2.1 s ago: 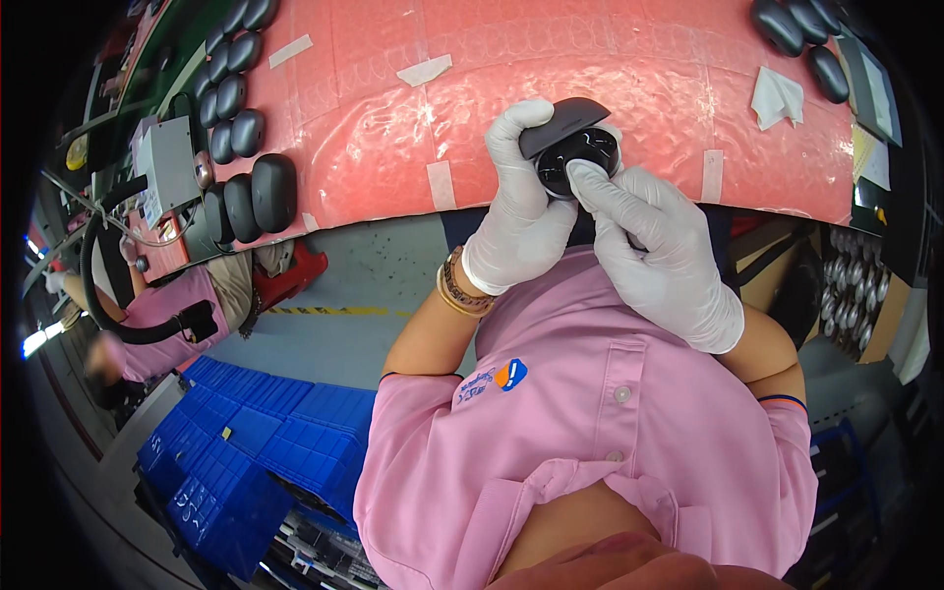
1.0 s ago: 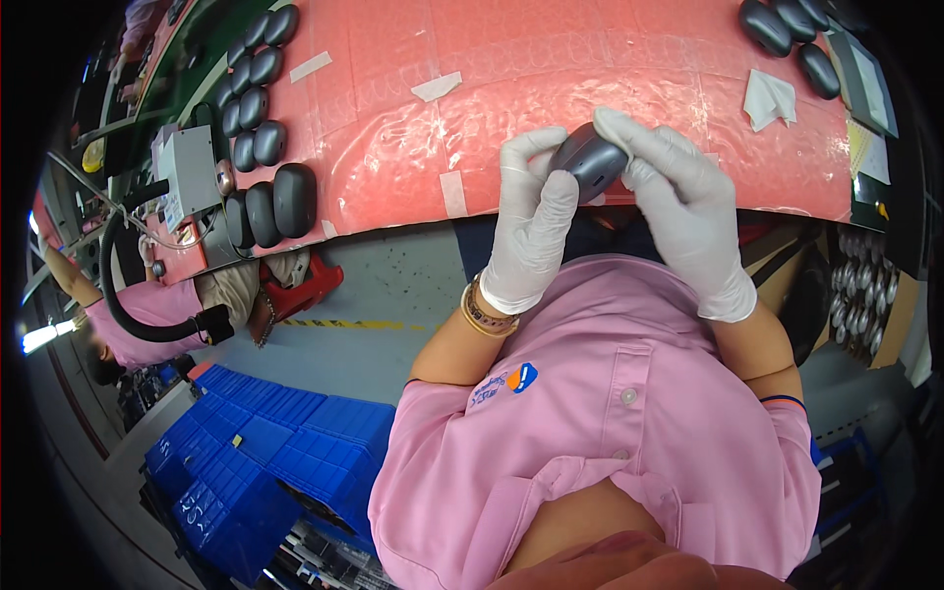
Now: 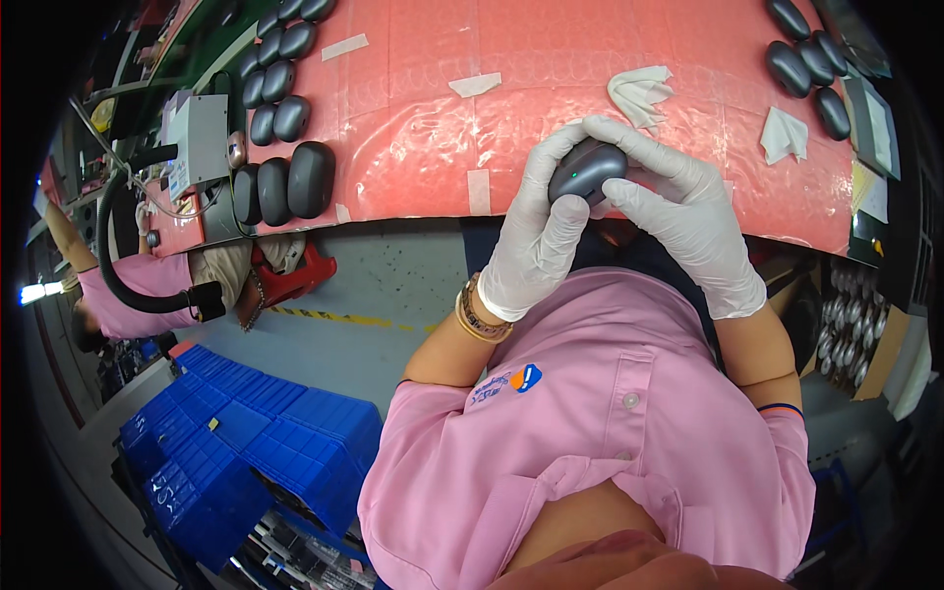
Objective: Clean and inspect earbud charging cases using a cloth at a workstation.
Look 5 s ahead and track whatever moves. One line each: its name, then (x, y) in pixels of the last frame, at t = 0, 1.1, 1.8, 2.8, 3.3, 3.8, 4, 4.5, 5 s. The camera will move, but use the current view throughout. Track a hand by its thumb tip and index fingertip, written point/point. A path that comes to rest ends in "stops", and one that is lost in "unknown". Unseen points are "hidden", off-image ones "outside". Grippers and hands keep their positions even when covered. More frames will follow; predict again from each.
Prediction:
dark gray earbud charging case: (587, 173) (756, 38) stops
white cleaning cloth: (639, 94) (639, 94) (639, 94) (639, 94) (639, 94) (639, 94) (639, 94) (634, 90) (618, 125)
dark gray earbud charging case: hidden (217, 103) (608, 203) (268, 281) (303, 294) (398, 178) (544, 165) (559, 159) (552, 170)
dark gray earbud charging case: hidden hidden hidden outside outside (332, 6) stops
left hand: (579, 204)/(578, 125) (170, 122)/(189, 72) (603, 251)/(581, 177) (270, 272)/(262, 277) (308, 307)/(291, 286) (423, 225)/(376, 126) (561, 213)/(542, 120) (561, 182)/(565, 138) (562, 189)/(565, 137)
right hand: (608, 194)/(590, 129) (756, 93)/(774, 61) (634, 212)/(634, 180) outside outside outside (606, 19)/outside (654, 108)/(629, 84) (578, 144)/(553, 129)

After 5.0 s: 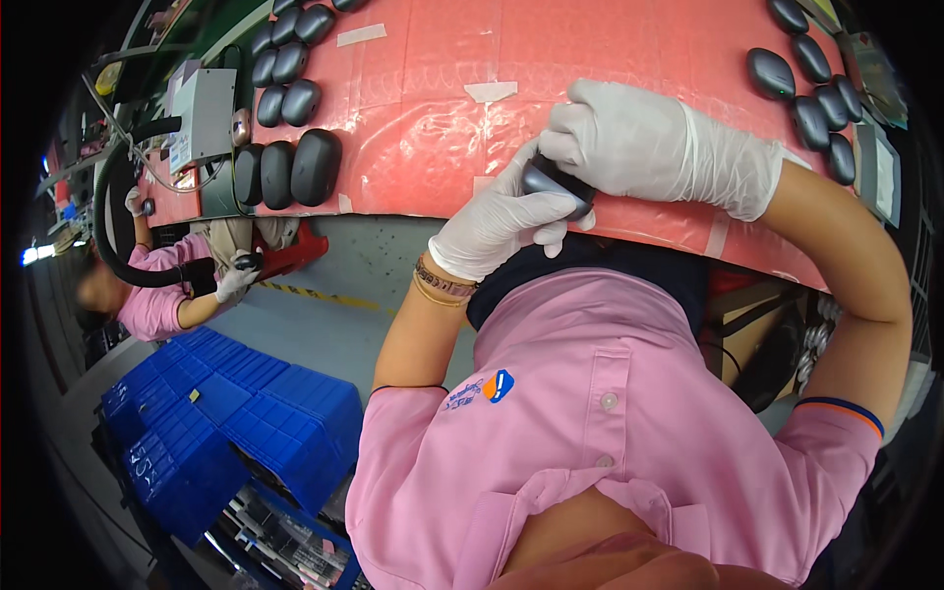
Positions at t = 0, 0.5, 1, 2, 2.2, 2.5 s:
white cleaning cloth: (626, 145) (604, 180) (566, 149) (670, 158) (679, 155) hidden
dark gray earbud charging case: (558, 183) (570, 185) (561, 186) (565, 138) (551, 142) (548, 144)
left hand: (565, 205)/(572, 150) (580, 214)/(581, 149) (562, 200)/(580, 150) (604, 187)/(540, 95) (597, 187)/(531, 99) (586, 185)/(523, 98)
right hand: (586, 160)/(562, 142) (637, 190)/(608, 175) (619, 171)/(568, 150) (691, 180)/(674, 155) (697, 173)/(692, 168) unknown

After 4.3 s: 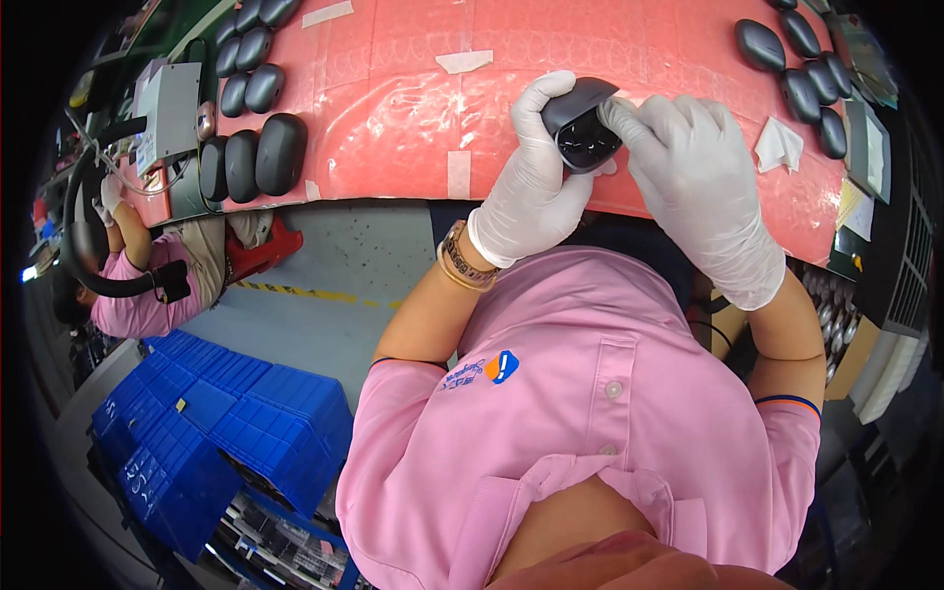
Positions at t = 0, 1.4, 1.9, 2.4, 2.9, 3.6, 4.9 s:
white cleaning cloth: (612, 112) (644, 125) (595, 118) (593, 147) (583, 138) (586, 160) (650, 122)
dark gray earbud charging case: (583, 124) (552, 109) (561, 117) (573, 127) (573, 126) (574, 139) (589, 159)
left hand: (587, 169)/(569, 78) (570, 164)/(528, 59) (573, 166)/(543, 71) (584, 169)/(555, 85) (573, 168)/(558, 83) (581, 171)/(558, 106) (581, 208)/(598, 125)
right hand: (649, 146)/(614, 103) (679, 148)/(669, 112) (635, 156)/(601, 109) (632, 182)/(592, 137) (626, 175)/(589, 135) (594, 224)/(576, 165) (673, 158)/(646, 119)

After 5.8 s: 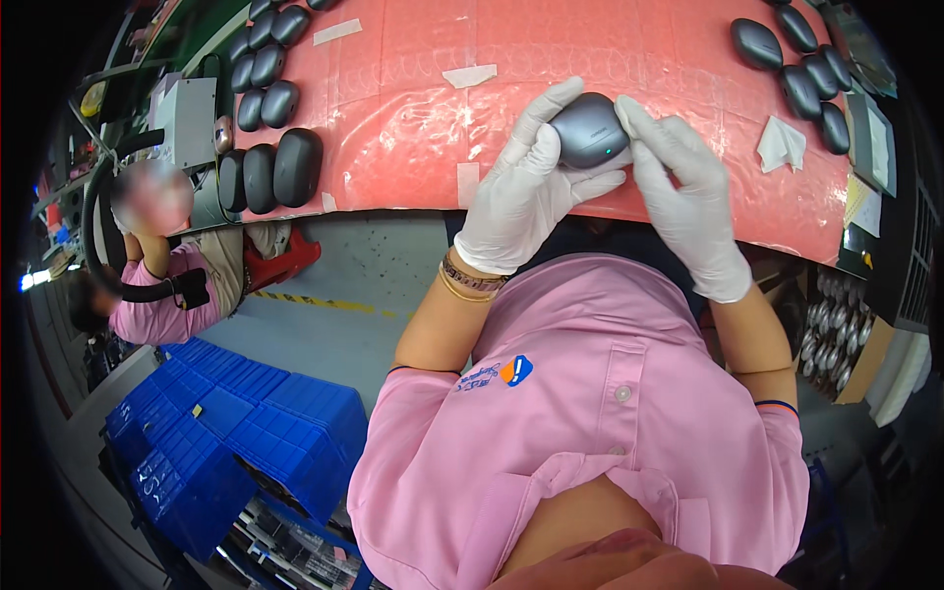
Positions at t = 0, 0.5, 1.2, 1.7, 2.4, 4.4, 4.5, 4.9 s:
white cleaning cloth: (625, 112) (597, 133) (616, 120) (630, 111) (632, 103) stops
dark gray earbud charging case: (588, 131) (599, 151) (592, 147) (547, 126) (593, 141) (749, 24) stops
dark gray earbud charging case: hidden hidden hidden hidden outside (291, 264) (283, 270) (263, 269)
left hand: (554, 126)/(573, 87) (614, 196)/(578, 108) (570, 172)/(563, 118) (497, 126)/(550, 117) (547, 133)/(568, 106) (318, 273)/(293, 249) (298, 275)/(271, 261) (267, 261)/(263, 262)
right hand: (638, 154)/(622, 109) (636, 175)/(604, 131) (632, 159)/(595, 123) (647, 164)/(623, 121) (616, 171)/(600, 106) (425, 24)/(405, 14) (398, 1)/outside outside

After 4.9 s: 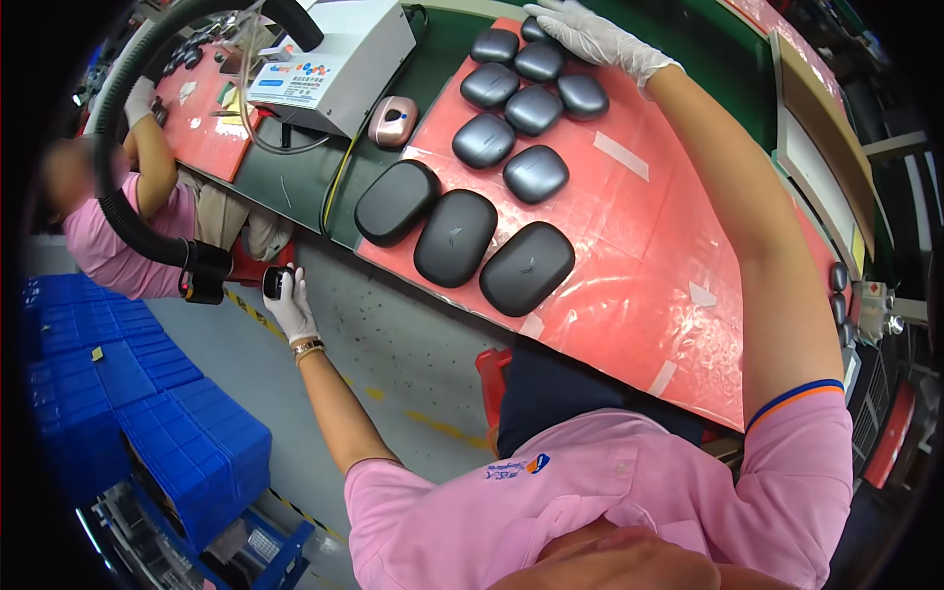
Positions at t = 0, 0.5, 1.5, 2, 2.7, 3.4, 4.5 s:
white cleaning cloth: (761, 357) (761, 357) (728, 363) (710, 365) (723, 378) (734, 374) (715, 392)
dark gray earbud charging case: (277, 282) (512, 355) (692, 363) (697, 362) (711, 357) (710, 367) (712, 372)
left hand: (285, 275)/(276, 270) (546, 400)/(463, 301) (713, 390)/(703, 341) (711, 403)/(707, 343) (696, 389)/(734, 341) (696, 389)/(736, 350) (710, 392)/(739, 372)
right hand: (544, 29)/(532, 8) (713, 121)/(711, 93) (716, 357)/(710, 344) (722, 376)/(716, 366) (719, 398)/(727, 373) (737, 394)/(740, 375) (704, 420)/(715, 396)

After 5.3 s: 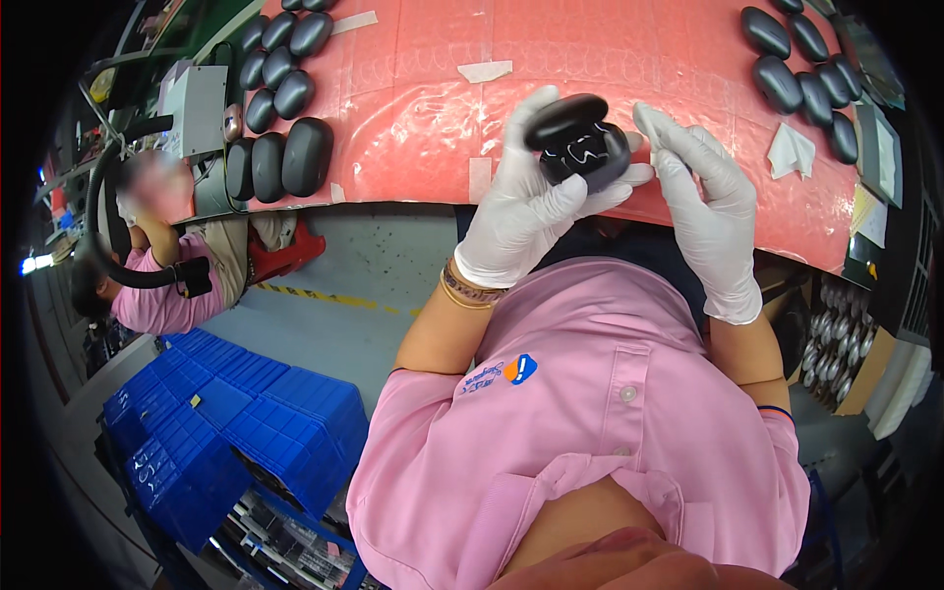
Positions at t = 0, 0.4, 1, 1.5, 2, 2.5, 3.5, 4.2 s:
white cleaning cloth: (647, 125) (577, 167) (586, 88) (593, 69) stops
dark gray earbud charging case: (578, 143) (585, 135) (558, 163) (575, 155) (653, 89) outside (823, 11) hidden
dark gray earbud charging case: hidden hidden hidden hidden outside outside (668, 304) (630, 271)
left hand: (588, 180)/(573, 101) (548, 150)/(559, 94) (592, 216)/(547, 121) (582, 190)/(556, 129) (511, 100)/(490, 39) outside (571, 244)/(590, 195) (605, 253)/(608, 222)
right hand: (655, 163)/(637, 117) (618, 198)/(577, 153) (626, 115)/(582, 78) (602, 176)/(585, 120) (670, 128)/(657, 74) (750, 11)/outside (616, 261)/(591, 195) (645, 218)/(624, 184)

